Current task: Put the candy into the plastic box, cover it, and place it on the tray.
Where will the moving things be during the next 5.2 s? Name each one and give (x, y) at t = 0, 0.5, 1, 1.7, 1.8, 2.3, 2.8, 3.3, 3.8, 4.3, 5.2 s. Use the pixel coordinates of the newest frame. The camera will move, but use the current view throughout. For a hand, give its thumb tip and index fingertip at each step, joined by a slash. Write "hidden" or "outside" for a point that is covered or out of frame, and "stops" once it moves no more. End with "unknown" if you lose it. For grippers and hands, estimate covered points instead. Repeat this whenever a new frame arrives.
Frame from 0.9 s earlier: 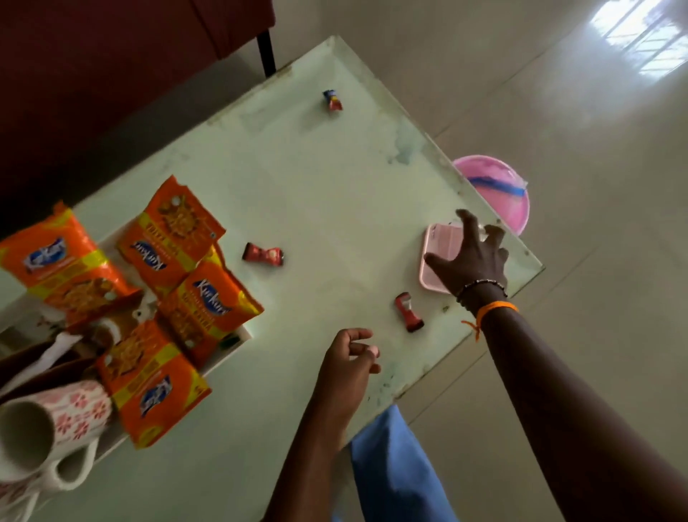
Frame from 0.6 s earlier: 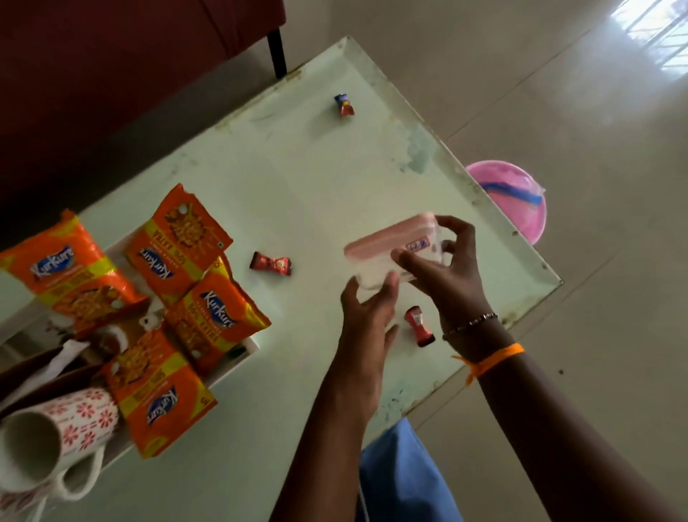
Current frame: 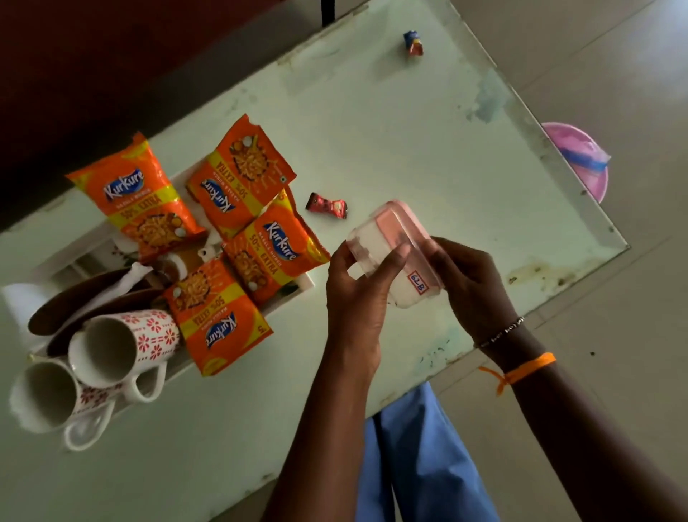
clear plastic box: (391, 258) (384, 295) (399, 269) (327, 245) (329, 234) (354, 161) (369, 164) (354, 184) (337, 213) (326, 235) (284, 249)
pink plastic lid: (409, 239) (410, 253) (410, 253) (410, 253) (410, 253) (410, 253) (410, 253) (410, 253) (409, 250) (410, 167) (267, 247)
red wrapped candy: hidden hidden (477, 231) (333, 230) (332, 216) (360, 131) (375, 135) (361, 155) (353, 194) (345, 220) hidden
red wrapped candy: (327, 206) (327, 206) (327, 206) (321, 204) (327, 191) (346, 159) (363, 161) (350, 176) (339, 209) hidden hidden
blue and red wrapped candy: (413, 44) (413, 44) (413, 44) (413, 44) (413, 44) (413, 44) (411, 81) (346, 188) (337, 216) (322, 228) hidden
left hand: (412, 251)/(374, 232) (402, 306)/(352, 252) (426, 301)/(375, 239) (354, 274)/(285, 219) (356, 258)/(289, 207) (380, 185)/(322, 130) (392, 195)/(337, 135) (377, 206)/(320, 153) (361, 245)/(293, 189) (354, 265)/(280, 209) (276, 282)/(251, 212)
right hand: (423, 241)/(406, 245) (449, 274)/(445, 251) (470, 237)/(467, 216) (333, 197)/(330, 192) (333, 185)/(337, 188) (365, 106)/(378, 117) (407, 78)/(401, 76) (371, 137)/(353, 113) (389, 271)/(399, 221) (429, 172)/(441, 158) (323, 288)/(286, 207)

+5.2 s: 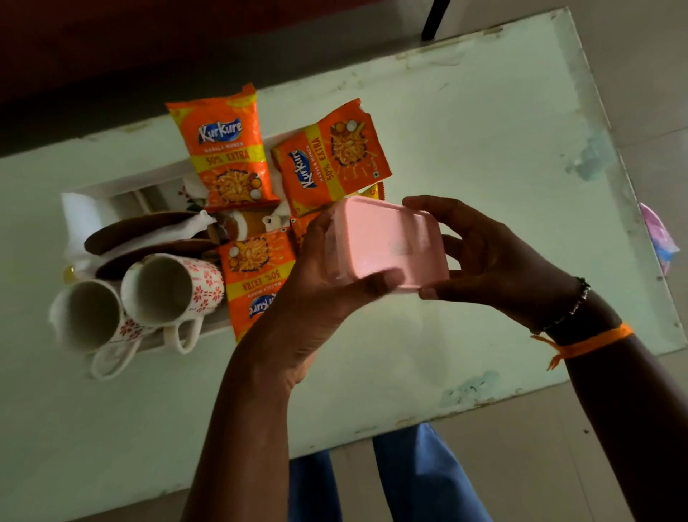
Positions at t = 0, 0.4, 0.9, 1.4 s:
clear plastic box: (382, 248) (169, 329) (17, 388) (57, 202)
pink plastic lid: (393, 244) (187, 319) (49, 372) (62, 194)
left hand: (416, 287)/(367, 200) (69, 273)/(151, 251) outside/(20, 335) outside
right hand: (423, 301)/(404, 207) (190, 290)/(193, 250) (49, 301)/(42, 324) (93, 190)/(108, 170)

